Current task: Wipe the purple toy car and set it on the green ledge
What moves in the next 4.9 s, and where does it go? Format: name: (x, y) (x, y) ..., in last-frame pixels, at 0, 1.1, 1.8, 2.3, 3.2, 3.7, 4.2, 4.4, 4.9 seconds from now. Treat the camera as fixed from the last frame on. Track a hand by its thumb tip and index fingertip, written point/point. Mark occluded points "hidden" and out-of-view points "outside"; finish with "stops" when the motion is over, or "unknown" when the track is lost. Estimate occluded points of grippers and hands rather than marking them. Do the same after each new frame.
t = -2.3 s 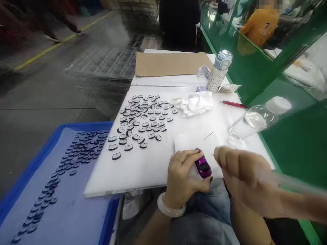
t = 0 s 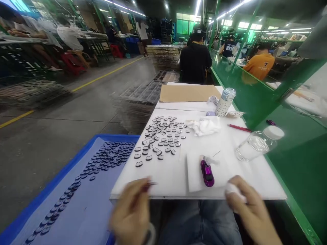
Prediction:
purple toy car: (207, 172) (207, 172) (208, 172) (209, 174) (258, 178) outside stops
small white tissue: (234, 191) (220, 195) (223, 182) (221, 183) (252, 170) stops
black smartphone: hidden hidden hidden hidden hidden hidden hidden (257, 224) (221, 231)
small black-edged toy window piece: (152, 184) (209, 187) hidden hidden hidden hidden hidden hidden hidden
left hand: (143, 193)/(144, 183) (205, 190)/(210, 183) (209, 177)/(209, 169) (204, 173)/(207, 168) unknown
right hand: (231, 188)/(229, 191) (222, 199)/(217, 196) (214, 176)/(213, 178) (213, 177)/(215, 183) (259, 190)/(264, 181) (263, 228)/(267, 229) unknown

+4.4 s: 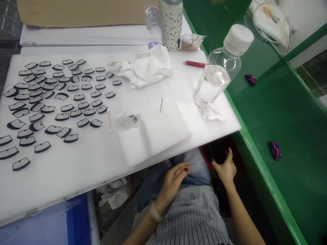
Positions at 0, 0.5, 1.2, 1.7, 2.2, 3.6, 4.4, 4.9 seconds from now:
black smartphone: (219, 152) (189, 172) stops
left hand: (188, 169)/(190, 164) (184, 161)/(185, 153) (180, 157)/(187, 155) (185, 165)/(186, 156) (183, 161)/(185, 156) (182, 158)/(186, 155) stops
right hand: (213, 157)/(227, 148) (197, 179)/(200, 160) (198, 171)/(195, 161) (197, 170)/(194, 161) (194, 167)/(193, 158) (200, 161)/(194, 158) (199, 160)/(193, 158) (194, 169)/(193, 158)

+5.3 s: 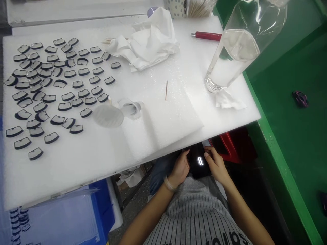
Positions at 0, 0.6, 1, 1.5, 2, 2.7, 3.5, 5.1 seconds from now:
black smartphone: (199, 161) (199, 161) (199, 161) (198, 160) (198, 160) (198, 160) (198, 155) (226, 141)
right hand: (205, 153)/(202, 150) (207, 151)/(202, 149) (206, 151)/(202, 149) (206, 151)/(202, 149) (206, 150)/(202, 149) (206, 150)/(202, 149) (194, 161)/(203, 144) (225, 147)/(227, 141)

